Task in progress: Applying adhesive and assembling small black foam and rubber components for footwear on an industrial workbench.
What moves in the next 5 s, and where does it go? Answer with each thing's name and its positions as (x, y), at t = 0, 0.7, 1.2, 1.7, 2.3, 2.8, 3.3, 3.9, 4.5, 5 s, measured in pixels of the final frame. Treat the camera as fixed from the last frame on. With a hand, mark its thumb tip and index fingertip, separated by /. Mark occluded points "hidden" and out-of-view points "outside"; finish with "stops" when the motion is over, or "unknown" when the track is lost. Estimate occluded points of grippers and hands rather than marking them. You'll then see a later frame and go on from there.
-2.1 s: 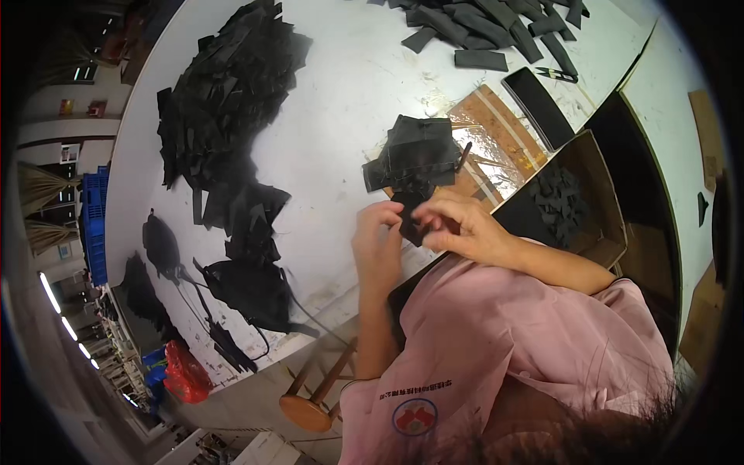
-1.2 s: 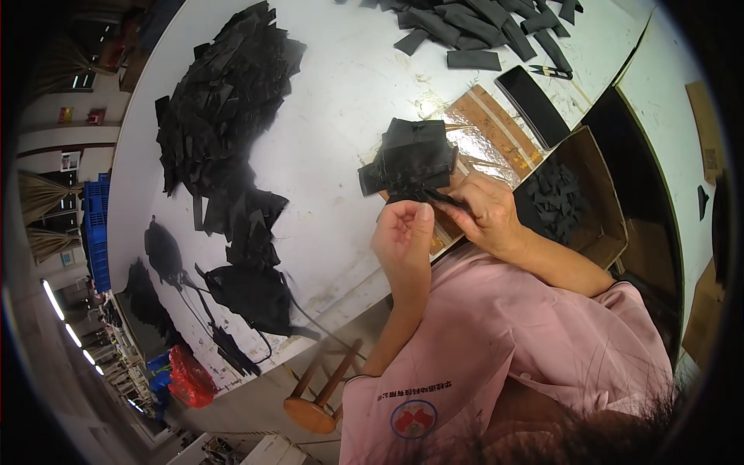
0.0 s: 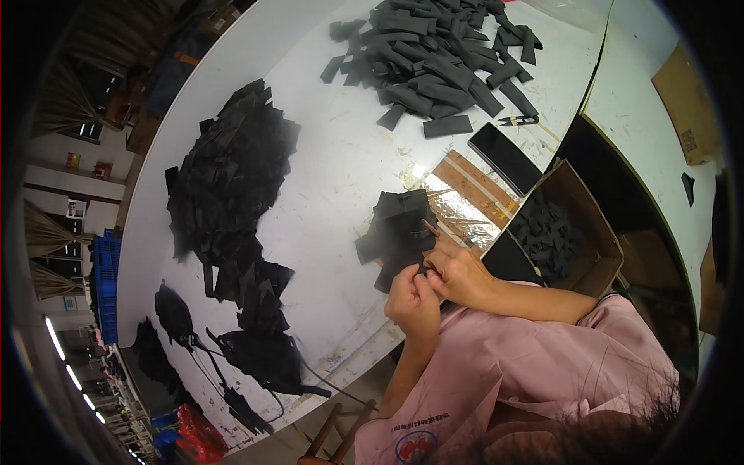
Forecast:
small black fabric sleeve: (423, 270) (413, 265) (423, 269) (433, 281) (436, 251) (415, 229) (412, 229) (438, 234) (426, 229) (405, 238)
left hand: (419, 274)/(413, 268) (406, 272)/(396, 262) (416, 280)/(404, 261) (421, 286)/(412, 269) (424, 254)/(413, 245) (392, 226)/(399, 206) (379, 224)/(385, 207) (423, 239)/(405, 216) (415, 234)/(415, 231) (400, 239)/(400, 236)
right hand: (432, 274)/(431, 266) (422, 264)/(430, 272) (432, 268)/(440, 275) (429, 263)/(433, 273) (438, 239)/(447, 234) (421, 207)/(432, 222) (409, 207)/(429, 218) (412, 212)/(427, 227) (433, 241)/(437, 215) (426, 244)/(446, 227)

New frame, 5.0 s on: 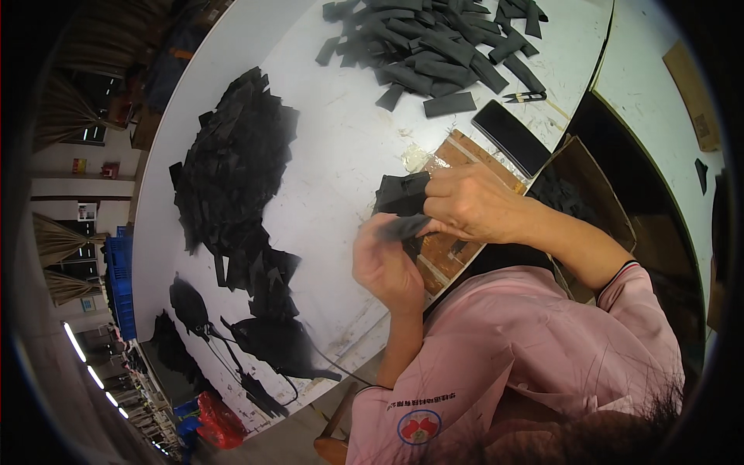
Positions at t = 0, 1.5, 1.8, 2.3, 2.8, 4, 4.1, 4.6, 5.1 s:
thin brown stick tool: hidden hidden hidden hidden (451, 216) (451, 207) (453, 222) (436, 212) (445, 204)
small black fabric sleeve: (405, 228) (426, 216) (419, 218) (406, 222) (413, 225) hidden hidden hidden hidden
small black fabric sleeve: hidden hidden hidden hidden hidden (397, 206) (394, 208) (414, 256) (419, 258)
left hand: (398, 229)/(399, 227) (401, 218)/(404, 206) (398, 218)/(398, 210) (375, 231)/(376, 225) (390, 233)/(371, 199) (393, 207)/(386, 206) (389, 207)/(382, 210) (391, 262)/(389, 260) (412, 273)/(406, 273)
right hand: (426, 233)/(447, 215) (434, 227)/(449, 213) (434, 227)/(450, 214) (432, 229)/(449, 219) (456, 236)/(469, 227) (460, 208)/(470, 215) (456, 239)/(465, 244) (412, 260)/(414, 254) (429, 260)/(428, 249)

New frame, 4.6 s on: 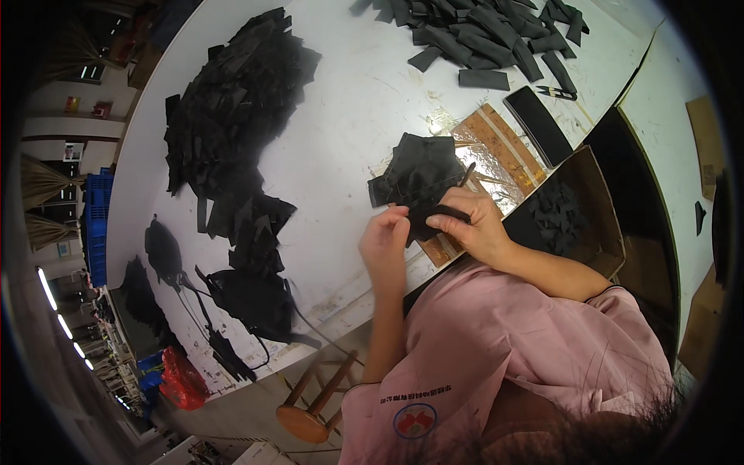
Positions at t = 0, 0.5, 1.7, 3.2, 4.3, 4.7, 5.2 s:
small black fabric sleeve: (432, 219) (439, 221) (431, 220) (469, 288) (469, 172) (454, 175) (467, 175)
left hand: (405, 222)/(403, 220) (433, 236)/(425, 235) (429, 223)/(421, 210) (457, 247)/(465, 198) (454, 175)/(451, 157) (461, 179)/(457, 168) (483, 174)/(478, 160)
right hand: (433, 221)/(434, 216) (446, 226)/(449, 214) (445, 213)/(448, 219) (482, 224)/(489, 228) (476, 153)/(475, 153) (464, 187)/(478, 178) (466, 186)/(469, 181)

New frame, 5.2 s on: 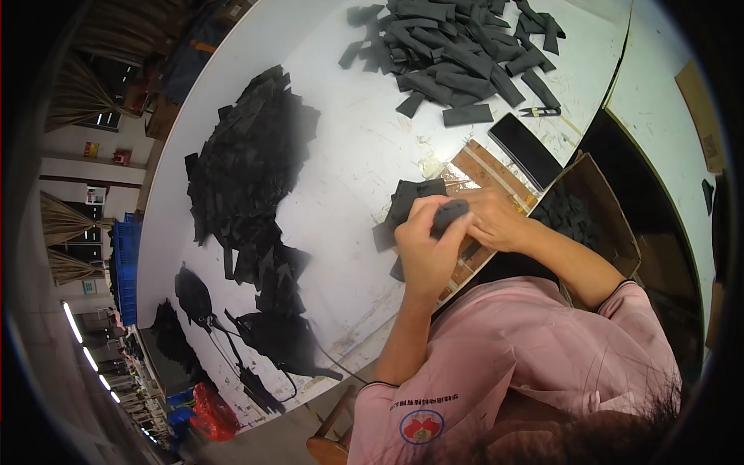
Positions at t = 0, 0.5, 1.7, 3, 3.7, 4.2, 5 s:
small black fabric sleeve: (449, 216) (461, 218) (494, 233) (428, 222) (444, 218) (422, 226) hidden
left hand: (460, 214)/(455, 202) (316, 186)/(326, 179) (270, 175)/(273, 167) (432, 224)/(427, 206) (455, 214)/(458, 205) (396, 233)/(401, 223) (399, 193)/(391, 189)
right hand: (449, 226)/(454, 220) (458, 229)/(465, 222) (476, 240)/(477, 230) (448, 228)/(463, 223) (452, 224)/(455, 219) (446, 229)/(461, 221) (452, 150)/(465, 167)

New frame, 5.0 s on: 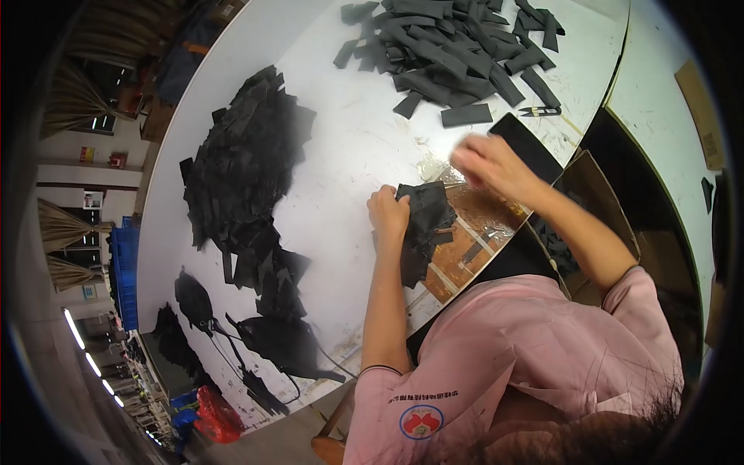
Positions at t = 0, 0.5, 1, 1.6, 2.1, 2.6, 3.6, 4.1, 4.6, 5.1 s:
small black fabric sleeve: (409, 205) (378, 252) (453, 290) (432, 274) (438, 275) (440, 271) (437, 226) (437, 230) (435, 231) (431, 228)
left hand: (398, 195)/(390, 191) (370, 261)/(367, 261) (399, 275)/(413, 262) (431, 285)/(429, 280) (426, 281)/(417, 269) (432, 275)/(423, 258) (420, 228)/(424, 207) (424, 230)/(420, 215) (425, 236)/(423, 229) (448, 231)/(443, 224)
right hand: (454, 155)/(467, 172) (438, 282)/(441, 257) (453, 283)/(456, 278) (445, 275)/(447, 253) (444, 270)/(443, 266) (442, 262)/(449, 268) (438, 206)/(449, 222) (441, 214)/(446, 220) (447, 248)/(462, 225) (453, 242)/(466, 234)

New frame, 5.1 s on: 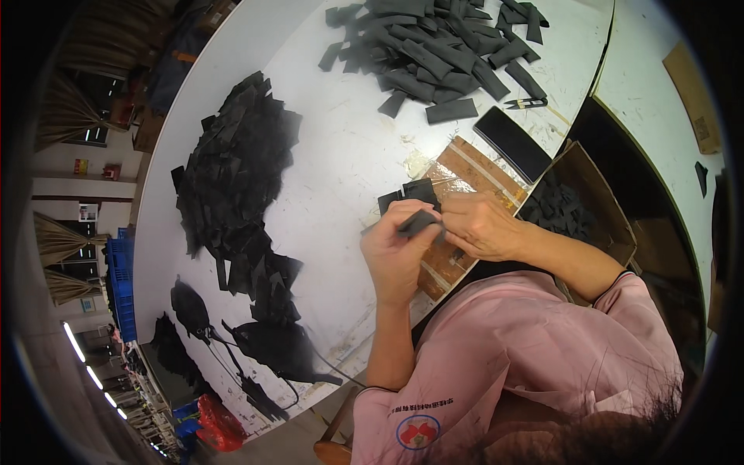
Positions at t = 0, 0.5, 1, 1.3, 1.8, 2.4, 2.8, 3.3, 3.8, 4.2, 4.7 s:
small black fabric sleeve: hidden hidden hidden hidden (399, 212) (426, 263) (435, 253) (437, 262) (430, 263) (447, 274) (421, 266)
left hand: (435, 225)/(429, 218) (447, 223)/(443, 219) (398, 241)/(400, 228) (407, 230)/(409, 221) (382, 207)/(372, 205) (402, 258)/(400, 252) (415, 262)/(423, 263) (432, 265)/(427, 261) (431, 271)/(423, 258) (430, 282)/(426, 260) (400, 267)/(402, 247)
right hand: (441, 237)/(455, 228) (444, 229)/(455, 224) (440, 231)/(453, 223) (442, 235)/(456, 229) (451, 201)/(461, 205) (427, 278)/(427, 258) (448, 259)/(450, 250) (441, 289)/(442, 259) (437, 258)/(436, 257) (439, 249)/(443, 258) (426, 235)/(434, 239)

